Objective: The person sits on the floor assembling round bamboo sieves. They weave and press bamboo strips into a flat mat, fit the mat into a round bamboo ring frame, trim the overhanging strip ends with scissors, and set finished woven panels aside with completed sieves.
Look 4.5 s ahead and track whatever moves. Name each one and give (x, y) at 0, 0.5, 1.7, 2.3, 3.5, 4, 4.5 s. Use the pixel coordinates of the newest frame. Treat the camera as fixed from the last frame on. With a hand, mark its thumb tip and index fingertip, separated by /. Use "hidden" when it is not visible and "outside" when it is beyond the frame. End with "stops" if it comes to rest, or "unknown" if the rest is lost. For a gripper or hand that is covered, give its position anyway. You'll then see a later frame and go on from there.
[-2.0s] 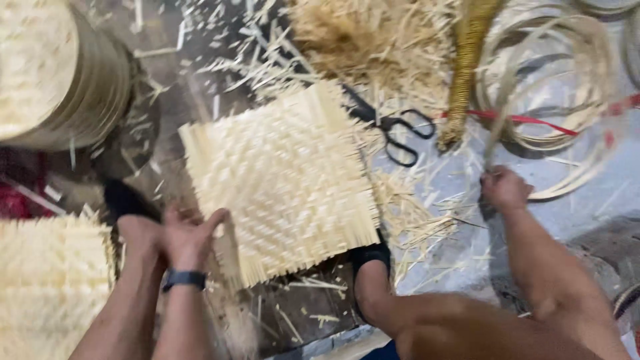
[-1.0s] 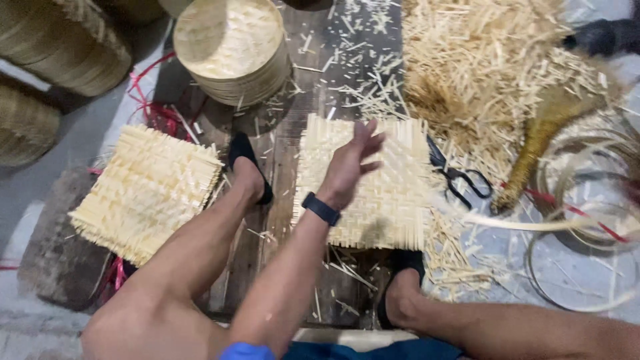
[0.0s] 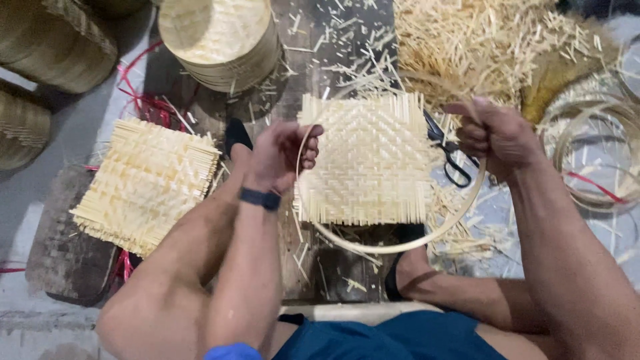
bamboo ring frame: (392, 163) (372, 137) (357, 137) (353, 157) (355, 156) (356, 159) (355, 162)
left hand: (293, 112)/(311, 124) (275, 102)/(284, 119) (291, 145)/(283, 133) (292, 158)/(291, 141) (300, 160)/(295, 156) (351, 97)/(349, 99) (353, 98)/(346, 114)
right hand: (486, 90)/(452, 105) (457, 117)/(445, 96) (424, 135)/(418, 128) (410, 156)/(412, 148) (408, 157)/(413, 153) (331, 209)/(330, 175) (371, 94)/(371, 103)

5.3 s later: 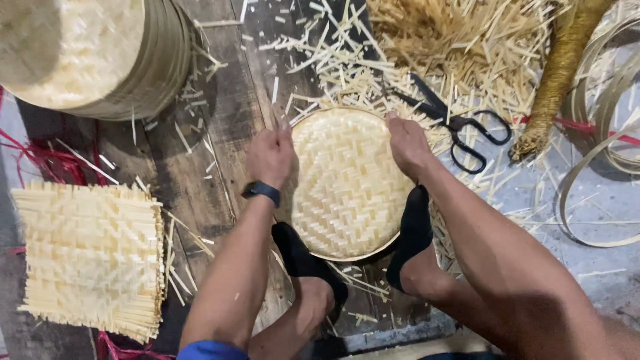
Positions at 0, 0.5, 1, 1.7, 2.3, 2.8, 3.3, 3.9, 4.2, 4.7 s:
woven bamboo mat: (345, 184) (340, 164) (327, 183) (358, 187) (345, 203) (345, 191) (334, 191) (332, 192) (333, 193) (340, 201)
bamboo ring frame: (345, 184) (340, 166) (327, 185) (358, 187) (342, 201) (344, 191) (334, 191) (332, 192) (332, 193) (339, 199)
round wooden mold: hidden hidden hidden (351, 188) (339, 203) (346, 191) (331, 191) (329, 193) (331, 194) (334, 201)
black scissors: (455, 123) (455, 123) (455, 123) (455, 123) (455, 123) (451, 129) (430, 171) (406, 153) (389, 142) (392, 148)
left hand: (289, 121)/(285, 135) (248, 168)/(253, 171) (244, 185)/(261, 186) (261, 181)/(271, 173) (322, 223)/(290, 191) (319, 196)/(315, 155) (373, 202)/(346, 154) (373, 210)/(348, 156) (368, 215)/(354, 160) (363, 239)/(367, 186)
right hand: (392, 110)/(395, 135) (467, 87)/(460, 93) (406, 166)/(407, 173) (426, 162)/(411, 164) (352, 195)/(341, 153) (470, 169)/(477, 146) (433, 194)/(453, 178) (426, 164)/(445, 161) (417, 163)/(434, 145) (414, 164)/(430, 148)

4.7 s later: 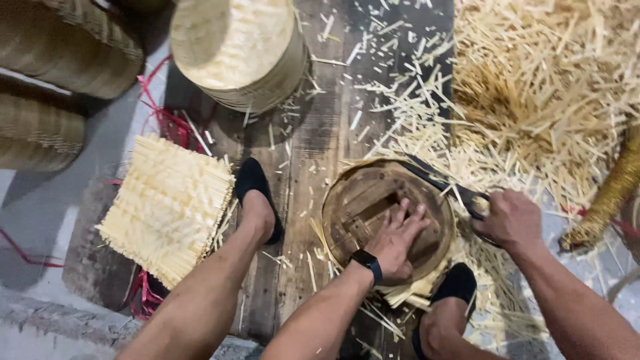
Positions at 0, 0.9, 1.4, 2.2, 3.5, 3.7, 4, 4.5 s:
black scissors: (458, 191) (442, 182) (448, 181) (461, 190) (467, 201) (447, 187) (467, 197) (457, 192)
left hand: (405, 266)/(425, 218) (417, 256)/(399, 205) (399, 268)/(401, 215) (429, 241)/(398, 190) (420, 240)/(382, 201) (413, 246)/(388, 202) (400, 257)/(395, 209) (377, 268)/(397, 223)
right hand: (475, 213)/(495, 204) (473, 201)/(483, 194) (469, 202)/(486, 194) (473, 210)/(494, 205) (475, 220)/(501, 214) (466, 205)/(479, 207) (476, 209)/(497, 214) (466, 213)/(490, 206)

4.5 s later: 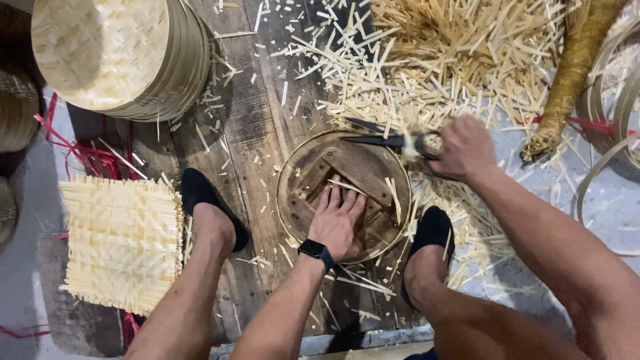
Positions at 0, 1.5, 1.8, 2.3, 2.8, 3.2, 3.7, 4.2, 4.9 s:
woven bamboo mat: (344, 196) (346, 199) (346, 206) (343, 205) (350, 206) (348, 206) (353, 186) (341, 175) (415, 207)
bamboo ring frame: (344, 196) (346, 199) (346, 206) (343, 205) (350, 206) (348, 206) (353, 186) (341, 175) (415, 207)
round wooden mold: (344, 196) (346, 199) (346, 207) (345, 205) (351, 206) (348, 206) (351, 189) (341, 178) (443, 225)
black scissors: (408, 142) (416, 131) (473, 114) (472, 119) stops
left hand: (352, 243)/(360, 192) (340, 243)/(367, 209) (346, 173)/(342, 173) (365, 141)/(351, 145) (311, 149)/(307, 156) (291, 174)/(285, 173) (305, 218)/(307, 222) (317, 228)/(317, 229) (356, 243)/(334, 192)
right hand: (429, 157)/(451, 142) (454, 138)/(465, 141) (475, 143)/(507, 121) (396, 182)/(401, 183) (411, 196)/(415, 194) (410, 207)/(416, 204) (420, 197)/(423, 188) (408, 195)/(415, 191) (463, 168)/(408, 151)

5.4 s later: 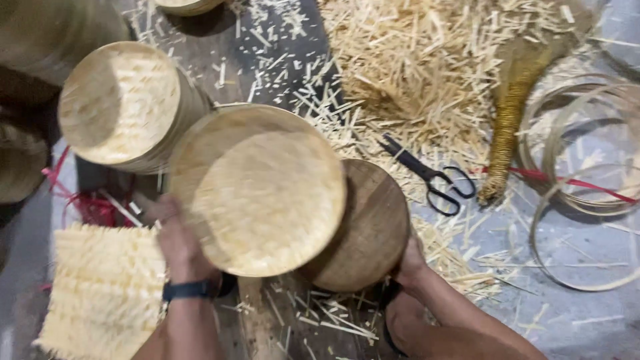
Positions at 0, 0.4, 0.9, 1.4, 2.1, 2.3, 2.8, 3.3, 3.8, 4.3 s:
woven bamboo mat: (257, 190) (301, 220) (328, 191) (82, 110) (99, 135) stops
bamboo ring frame: (257, 190) (299, 219) (323, 192) (68, 114) (76, 144) (76, 144) (76, 144) (76, 144) hidden hidden
round wooden mold: (360, 226) (316, 228) (256, 230) (256, 230) (256, 230) (256, 230) (256, 230) (256, 230) hidden hidden
woven bamboo mat: (105, 293) (105, 293) (105, 293) (105, 293) (105, 293) (86, 304) (87, 313) outside (320, 213) (314, 211)
left hand: (165, 197)/(196, 199) (255, 200)/(247, 199) (321, 268)/(334, 243) (136, 161)/(145, 139) (140, 210)/(93, 188) (169, 305)/(113, 294) (162, 292)/(131, 297) outside (339, 276)/(325, 251) (263, 233)/(255, 241)
right hand: (406, 219)/(386, 213) (383, 250)/(383, 257) (391, 249)/(393, 249) (384, 246)/(386, 245) (382, 244)/(385, 242) (380, 243)/(383, 240) (383, 244)/(389, 244) (388, 237)/(394, 238) (376, 214)/(385, 217) (326, 235)/(328, 204)

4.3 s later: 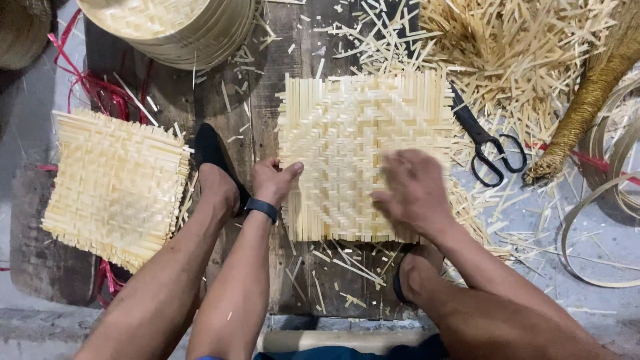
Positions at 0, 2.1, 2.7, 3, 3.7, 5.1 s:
woven bamboo mat: (365, 157) (370, 143) stops
bamboo ring frame: (607, 230) (481, 116) (359, 118) (372, 153) (360, 150) (369, 146)
left hand: (300, 165)/(288, 171) (309, 91)/(341, 122) (242, 180)/(225, 154) (248, 137)/(278, 143) (264, 148)/(278, 148) (296, 154)/(292, 148)

